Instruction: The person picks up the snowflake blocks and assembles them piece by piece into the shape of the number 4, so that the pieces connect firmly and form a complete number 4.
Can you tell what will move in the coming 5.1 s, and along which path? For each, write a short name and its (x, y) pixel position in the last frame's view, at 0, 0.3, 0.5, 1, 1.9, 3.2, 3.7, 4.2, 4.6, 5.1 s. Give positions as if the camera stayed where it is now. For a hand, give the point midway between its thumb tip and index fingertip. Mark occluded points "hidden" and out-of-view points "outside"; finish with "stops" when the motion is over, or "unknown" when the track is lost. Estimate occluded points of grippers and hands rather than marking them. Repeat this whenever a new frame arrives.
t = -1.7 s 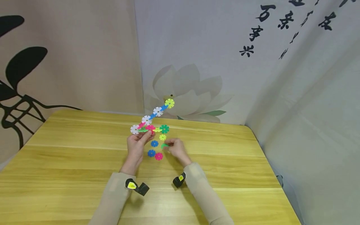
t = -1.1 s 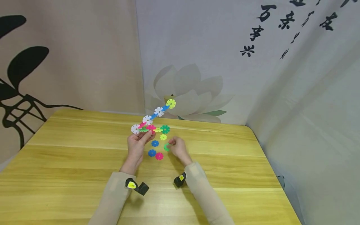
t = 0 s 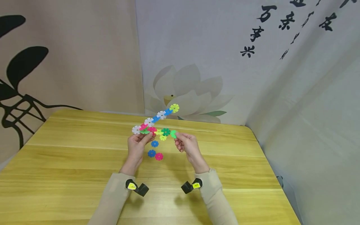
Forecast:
pink snowflake block: (159, 156) (159, 156) (159, 156) (159, 156) (159, 156) (179, 133) stops
right hand: (172, 136) (172, 137) (172, 137) (173, 139) (154, 156) (177, 134) stops

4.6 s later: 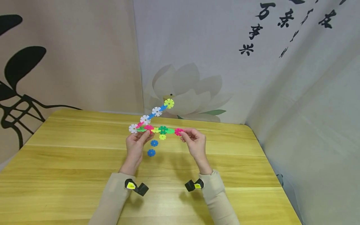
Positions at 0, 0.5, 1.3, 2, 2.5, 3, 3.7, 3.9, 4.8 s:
light green snowflake block: (170, 131) (172, 132) (171, 128) (167, 123) stops
pink snowflake block: (179, 132) (179, 133) (177, 128) (173, 122) stops
blue snowflake block: (151, 153) (151, 153) (151, 153) (151, 153) (151, 149) (154, 148) (164, 129) (164, 130) (174, 125)
right hand: (178, 132) (178, 132) (176, 128) (151, 147) (148, 150) (153, 147) (163, 135) (163, 134) (173, 130)

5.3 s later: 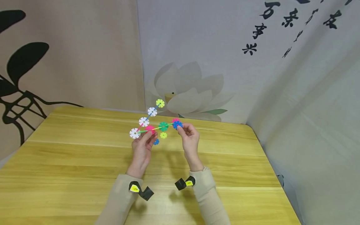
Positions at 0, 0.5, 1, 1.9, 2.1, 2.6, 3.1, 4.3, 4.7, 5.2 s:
blue snowflake block: (177, 125) (179, 122) (175, 125) (173, 128) (173, 129) (165, 131) stops
left hand: (148, 131) (149, 131) (148, 131) (155, 133) (155, 132) (155, 129) (157, 128) (160, 129) stops
right hand: (176, 127) (177, 124) (172, 126) (169, 130) (170, 132) (163, 135) (162, 136) (163, 136) (162, 136) (162, 140)

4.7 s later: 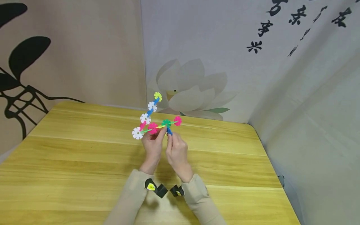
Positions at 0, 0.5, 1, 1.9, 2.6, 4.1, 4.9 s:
multicolored snowflake block assembly: (153, 128) (152, 130) (150, 128) (159, 130) (156, 129) (160, 132) (156, 131)
light green snowflake block: (173, 122) (172, 125) (171, 125) (181, 131) (178, 126) (182, 123) (176, 122)
pink snowflake block: (178, 121) (177, 124) (177, 124) (188, 132) (185, 126) (188, 120) (182, 119)
blue snowflake block: (169, 131) (168, 132) (166, 133) (172, 139) (170, 136) (177, 134) (175, 136)
left hand: (162, 128) (162, 130) (159, 130) (167, 134) (165, 131) (170, 129) (164, 129)
right hand: (165, 136) (165, 139) (162, 139) (166, 133) (168, 137) (172, 137) (172, 137)

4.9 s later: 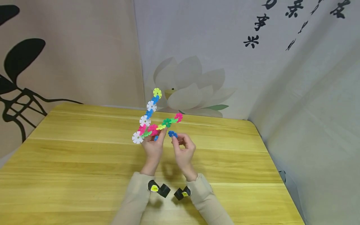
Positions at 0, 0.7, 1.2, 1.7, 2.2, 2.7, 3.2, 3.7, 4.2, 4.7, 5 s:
multicolored snowflake block assembly: (154, 130) (155, 132) (154, 132) (155, 134) (155, 139) (156, 139) (155, 137) (155, 136) (156, 137) (142, 130) (139, 130)
light green snowflake block: (173, 121) (173, 123) (174, 125) (176, 125) (174, 128) (173, 127) (171, 124) (171, 125) (174, 126) (164, 120) (162, 121)
pink snowflake block: (179, 117) (179, 118) (179, 121) (181, 121) (178, 123) (177, 123) (175, 121) (175, 122) (179, 123) (170, 118) (168, 119)
blue snowflake block: (173, 134) (180, 123) (182, 121) (183, 120) (180, 122) (182, 122) (174, 130) (172, 133) (173, 134) (160, 129) (158, 131)
left hand: (161, 128) (161, 131) (163, 132) (165, 128) (166, 130) (165, 129) (163, 126) (162, 127) (165, 128) (153, 121) (150, 122)
right hand: (170, 136) (177, 125) (178, 122) (179, 121) (177, 124) (179, 126) (173, 133) (167, 137) (168, 138) (162, 140) (154, 137)

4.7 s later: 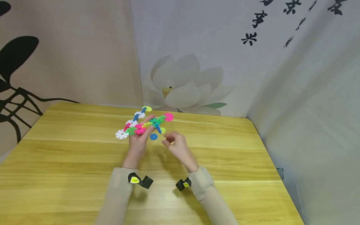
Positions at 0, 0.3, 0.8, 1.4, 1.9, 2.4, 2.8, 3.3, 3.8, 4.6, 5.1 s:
blue snowflake block: (154, 136) (154, 136) (154, 136) (154, 136) (154, 135) (157, 135) (163, 136) (163, 133) (160, 133) stops
right hand: (160, 138) (152, 136) (149, 134) (149, 132) (153, 135) (156, 136) (162, 140) (161, 138) (159, 137) stops

